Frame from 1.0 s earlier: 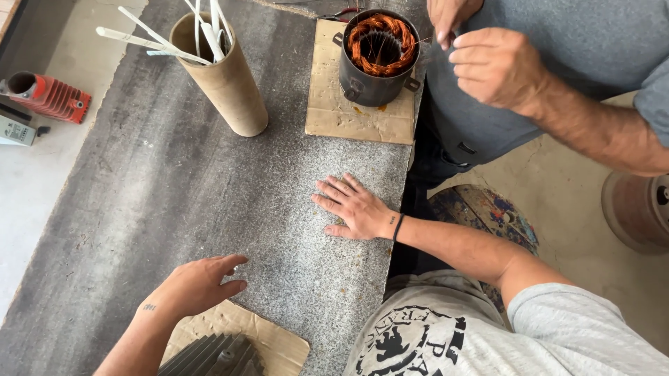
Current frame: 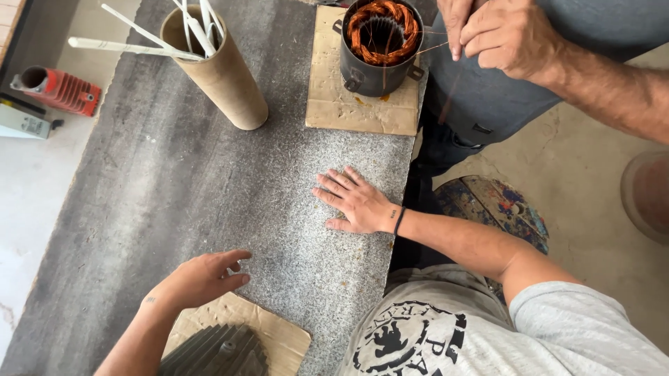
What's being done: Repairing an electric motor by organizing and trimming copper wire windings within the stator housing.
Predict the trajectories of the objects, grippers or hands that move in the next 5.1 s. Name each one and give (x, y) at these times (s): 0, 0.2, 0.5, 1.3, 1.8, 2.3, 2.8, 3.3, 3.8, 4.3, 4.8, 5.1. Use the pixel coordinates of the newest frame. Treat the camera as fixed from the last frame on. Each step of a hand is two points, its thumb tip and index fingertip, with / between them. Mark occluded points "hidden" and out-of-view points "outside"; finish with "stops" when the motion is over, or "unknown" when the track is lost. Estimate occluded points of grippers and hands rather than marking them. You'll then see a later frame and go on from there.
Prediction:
small brown cardboard scrap: hidden hidden hidden hidden (339, 214) (339, 214) (339, 214) (340, 223) (340, 233) hidden hidden hidden
left hand: (248, 277)/(252, 257) (242, 277)/(239, 259) (290, 243)/(285, 226) (316, 275)/(310, 261) (345, 251)/(325, 233) (347, 230)/(328, 206) (356, 230)/(349, 213) (385, 216)/(359, 189) (379, 243)/(356, 219) (366, 225)/(348, 206) (347, 218)/(342, 200) (347, 234)/(341, 206)
right hand: (326, 224)/(313, 188) (327, 224)/(313, 188) (327, 225)/(314, 192) (333, 218)/(321, 210) (357, 225)/(349, 187) (335, 216)/(325, 196) (327, 192)/(326, 192) (358, 168)/(348, 179) (358, 242)/(345, 215) (356, 221)/(345, 198) (365, 242)/(353, 218) (363, 256)/(347, 227)

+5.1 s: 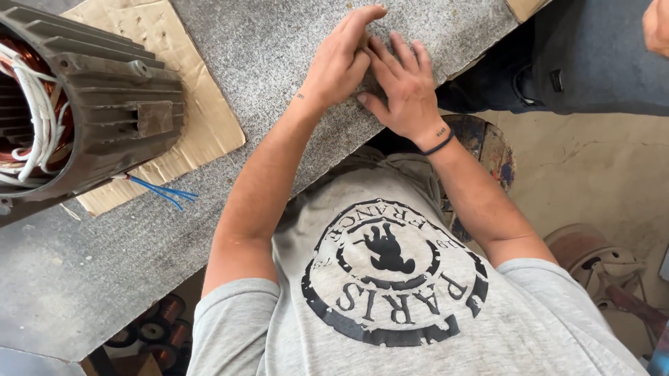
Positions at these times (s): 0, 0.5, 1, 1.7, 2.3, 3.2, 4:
small brown cardboard scrap: hidden hidden hidden (211, 174) (195, 179) stops
left hand: (359, 55)/(382, 11) (375, 53)/(374, 29) (298, 147)/(289, 121) (252, 192)/(229, 177) (254, 194)/(220, 174) (246, 190)/(210, 175) (245, 198)/(224, 183)
right hand: (356, 94)/(365, 48) (363, 67)/(360, 64) (284, 147)/(287, 149) (229, 169)/(228, 164) (235, 180)/(206, 177) (241, 177)/(233, 177) (290, 165)/(283, 162)

